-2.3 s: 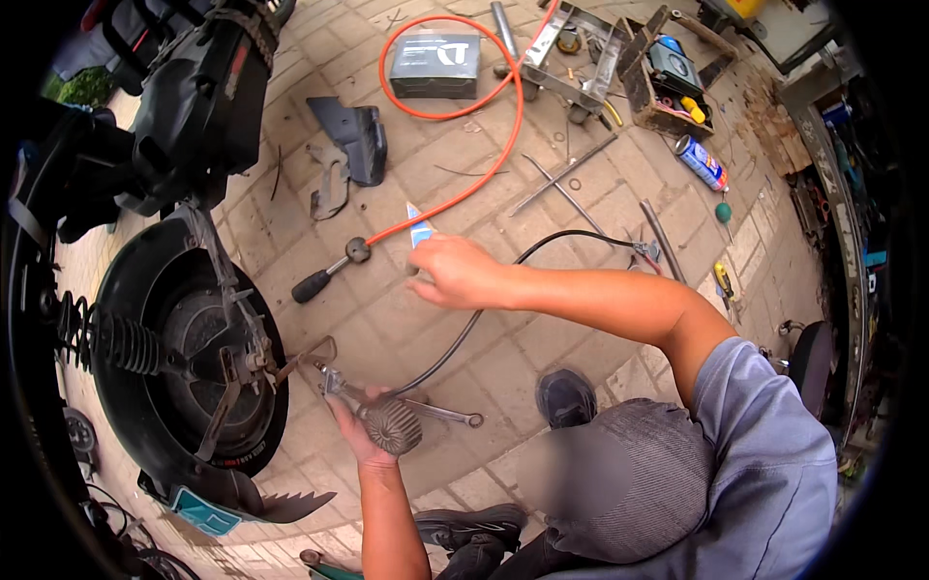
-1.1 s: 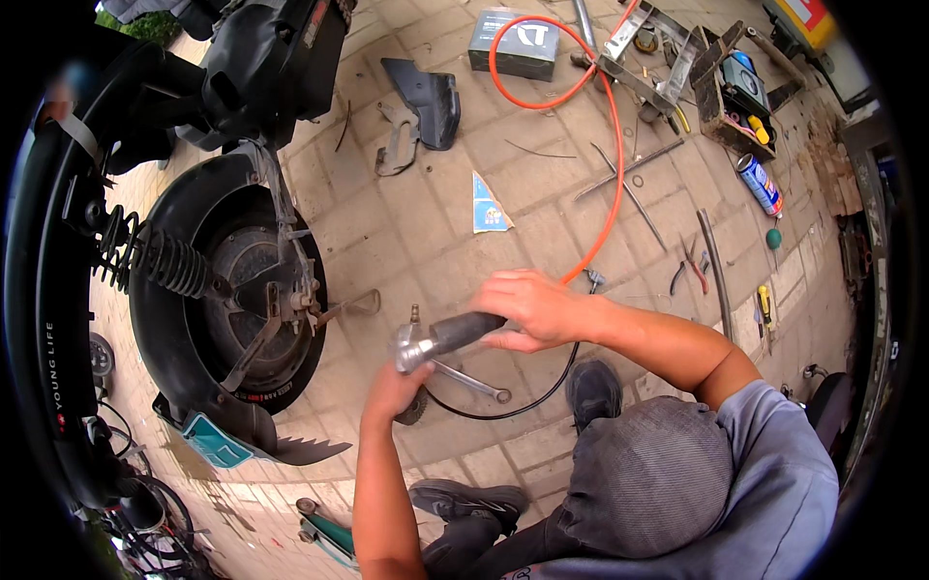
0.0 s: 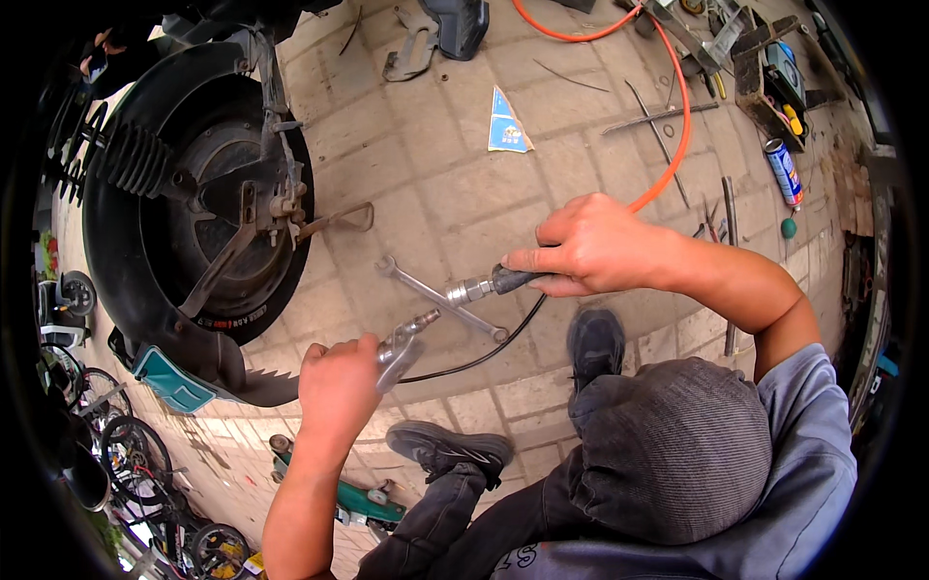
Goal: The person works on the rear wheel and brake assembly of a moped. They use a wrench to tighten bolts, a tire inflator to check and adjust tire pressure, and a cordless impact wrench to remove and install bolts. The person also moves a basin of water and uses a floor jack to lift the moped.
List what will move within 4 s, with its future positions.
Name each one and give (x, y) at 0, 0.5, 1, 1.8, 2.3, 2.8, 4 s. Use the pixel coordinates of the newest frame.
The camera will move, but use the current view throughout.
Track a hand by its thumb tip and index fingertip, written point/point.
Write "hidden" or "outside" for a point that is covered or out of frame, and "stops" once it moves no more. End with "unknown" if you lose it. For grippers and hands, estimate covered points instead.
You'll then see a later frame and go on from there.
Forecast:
digital tire inflator with black hose: (380, 358) (382, 378) (394, 412) (408, 418) (399, 432) (457, 58) (471, 216)
orange air hose with black coupler: (595, 239) (581, 249) (589, 303) (579, 317) (595, 261) (649, 78) (647, 175)
left hand: (372, 366)/(368, 363) (368, 387)/(366, 384) (377, 414)/(378, 415) (398, 422)/(392, 420) (433, 391)/(423, 397) (426, 445)/(425, 458) (329, 319)/(333, 309)
right hand: (548, 287)/(519, 264) (537, 309)/(508, 295) (543, 358)/(526, 335) (534, 369)/(511, 353) (539, 335)/(521, 318) (634, 94)/(632, 73) (336, 323)/(340, 348)

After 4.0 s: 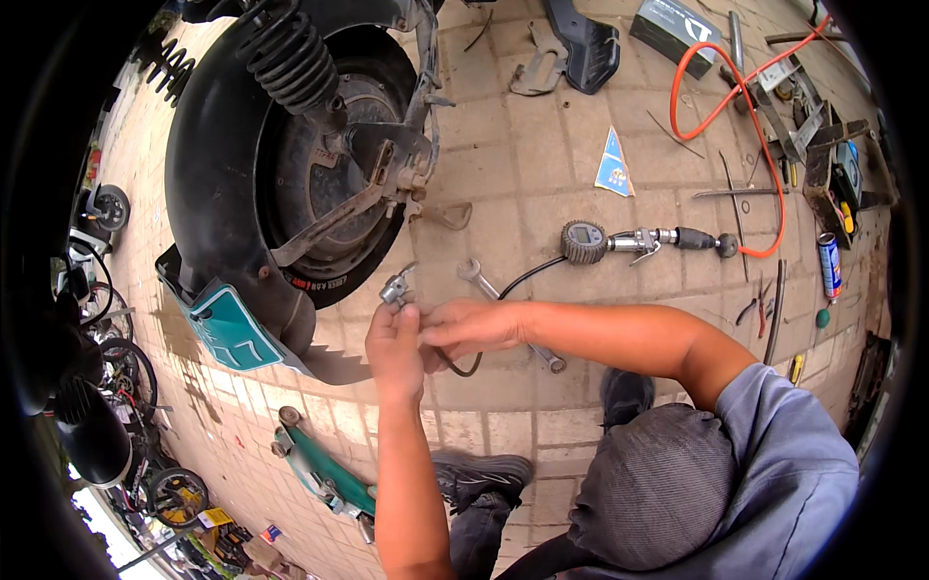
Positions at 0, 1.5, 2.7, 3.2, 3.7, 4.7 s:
left hand: (417, 306)/(419, 297) (333, 285)/(304, 283) (340, 298)/(364, 276) (342, 283)/(362, 271) (313, 284)/(333, 274) (308, 276)/(317, 274)
right hand: (427, 312)/(415, 338) (471, 271)/(457, 295) (370, 322)/(369, 280) (374, 313)/(367, 272) (375, 307)/(363, 275) (610, 288)/(604, 255)

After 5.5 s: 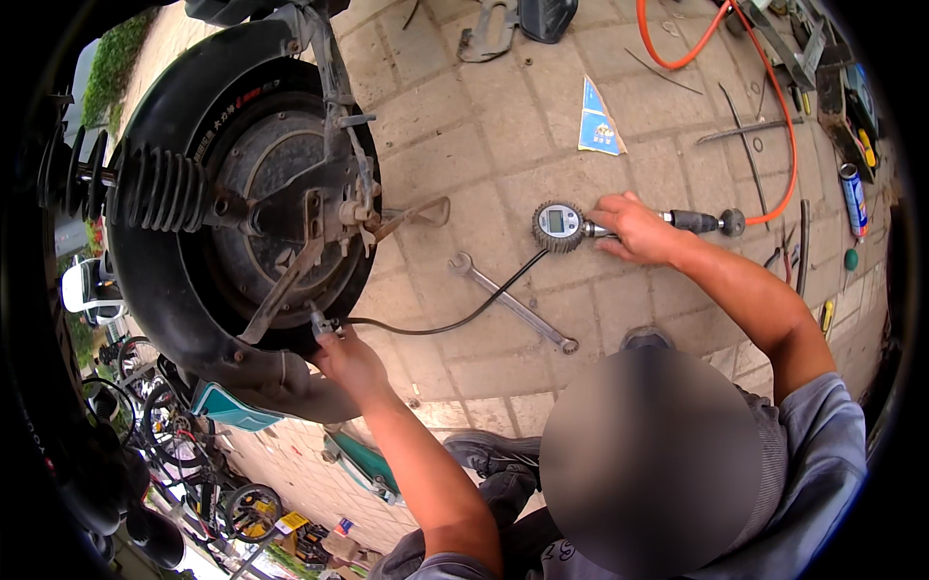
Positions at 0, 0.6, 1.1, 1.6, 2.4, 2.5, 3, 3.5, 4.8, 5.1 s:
digital tire inflator with black hose: (559, 225) (556, 229) (552, 230) (544, 233) (550, 233) (548, 234) (549, 234) (548, 233) (549, 233) (531, 240)
left hand: (315, 335)/(323, 326) (311, 340)/(310, 314) (298, 343)/(297, 308) stops
right hand: (604, 250)/(590, 221) (602, 249)/(588, 222) (593, 251)/(588, 233) stops

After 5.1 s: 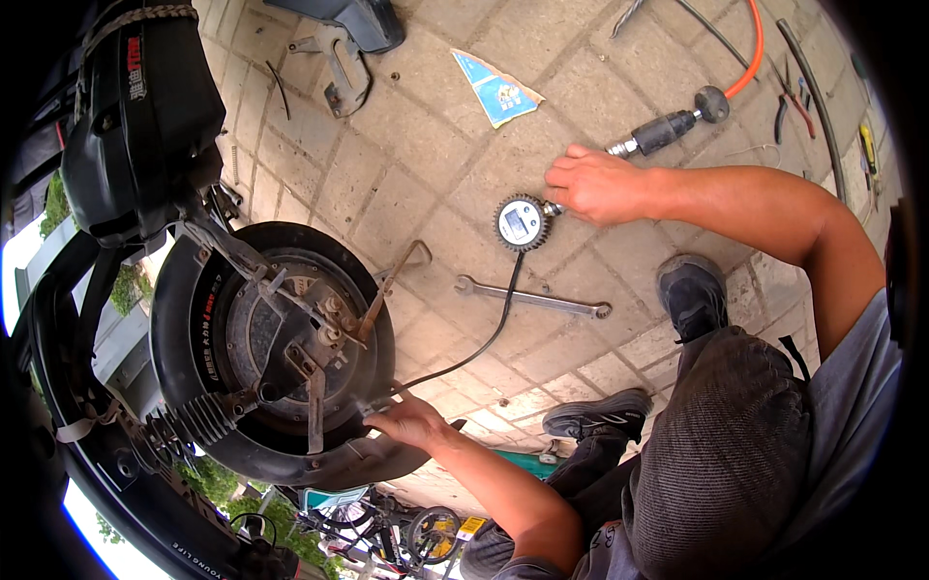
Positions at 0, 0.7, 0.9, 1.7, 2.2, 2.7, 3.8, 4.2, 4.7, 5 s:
left hand: (363, 424)/(353, 392) (363, 425)/(353, 393) (363, 424)/(354, 392) (362, 425)/(352, 392) (363, 424)/(352, 391) (363, 424)/(353, 393) (361, 423)/(353, 391) (361, 423)/(352, 391) (378, 408)/(369, 400) (394, 374)/(387, 370)

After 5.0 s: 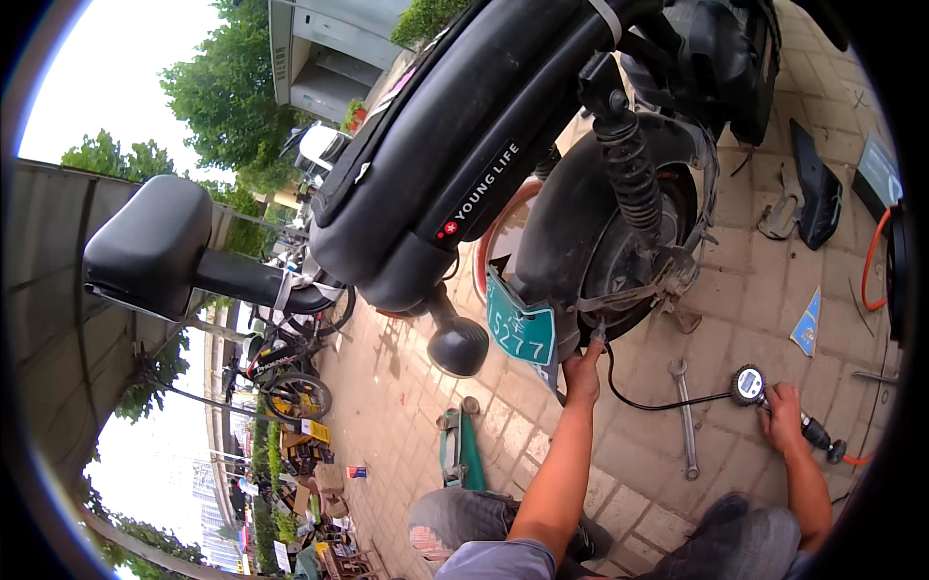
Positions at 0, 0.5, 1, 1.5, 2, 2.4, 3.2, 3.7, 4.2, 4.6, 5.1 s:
digital tire inflator with black hose: (749, 384) (748, 382) (750, 381) (746, 386) (744, 379) (745, 382) (742, 383) (741, 384) (740, 383) (721, 415) (694, 409)
left hand: (594, 337)/(585, 328) (608, 331)/(593, 314) (609, 329)/(590, 311) (605, 335)/(584, 315) (570, 329)/(567, 317) (559, 328)/(558, 310) (557, 329)/(560, 308) (557, 328)/(560, 308) (555, 325)/(559, 305) (566, 331)/(563, 309) (561, 324)/(568, 306)
right hand: (763, 415)/(768, 392) (768, 410)/(771, 392) (769, 409)/(772, 392) (764, 413)/(769, 396) (757, 410)/(762, 395) (756, 411)/(761, 397) (752, 422)/(757, 382) (750, 409)/(751, 387) (748, 407)/(761, 383) (739, 443)/(750, 431) (727, 440)/(734, 434)

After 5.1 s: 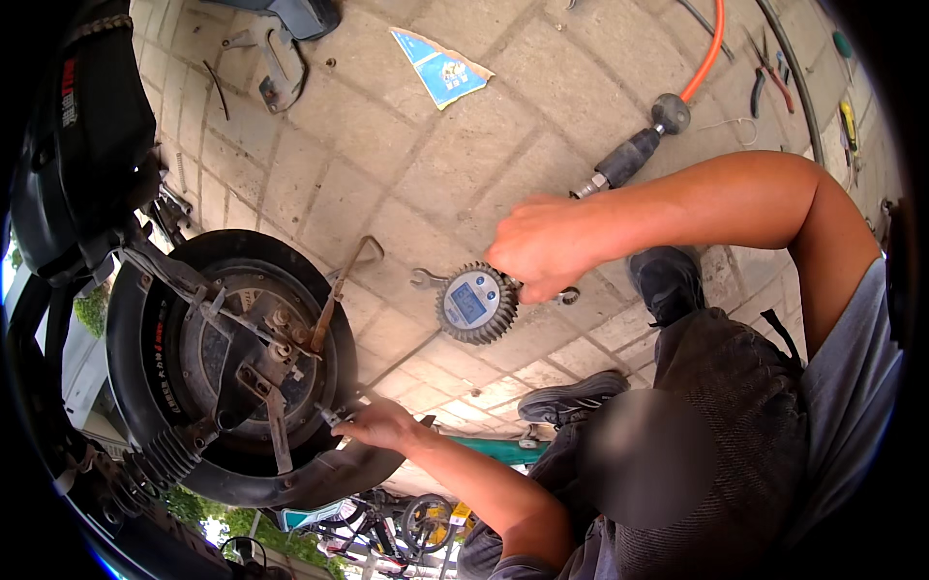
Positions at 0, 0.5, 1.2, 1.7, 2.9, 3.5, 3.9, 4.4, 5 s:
digital tire inflator with black hose: (476, 303) (491, 302) (492, 300) (492, 304) (490, 310) (488, 304) (476, 266) (502, 295) (502, 275)
left hand: (329, 431)/(320, 397) (332, 433)/(321, 400) (334, 433)/(324, 398) (333, 433)/(323, 397) (330, 433)/(320, 398) (330, 432)/(320, 397) (333, 424)/(322, 393) (343, 388)/(325, 381) (350, 374)/(338, 370)
right hand: (537, 288)/(537, 266) (541, 286)/(532, 266) (541, 283)/(532, 262) (544, 279)/(534, 265) (545, 282)/(528, 264) (535, 283)/(523, 262) (564, 262)/(481, 224) (595, 242)/(519, 226) (560, 228)/(527, 218)

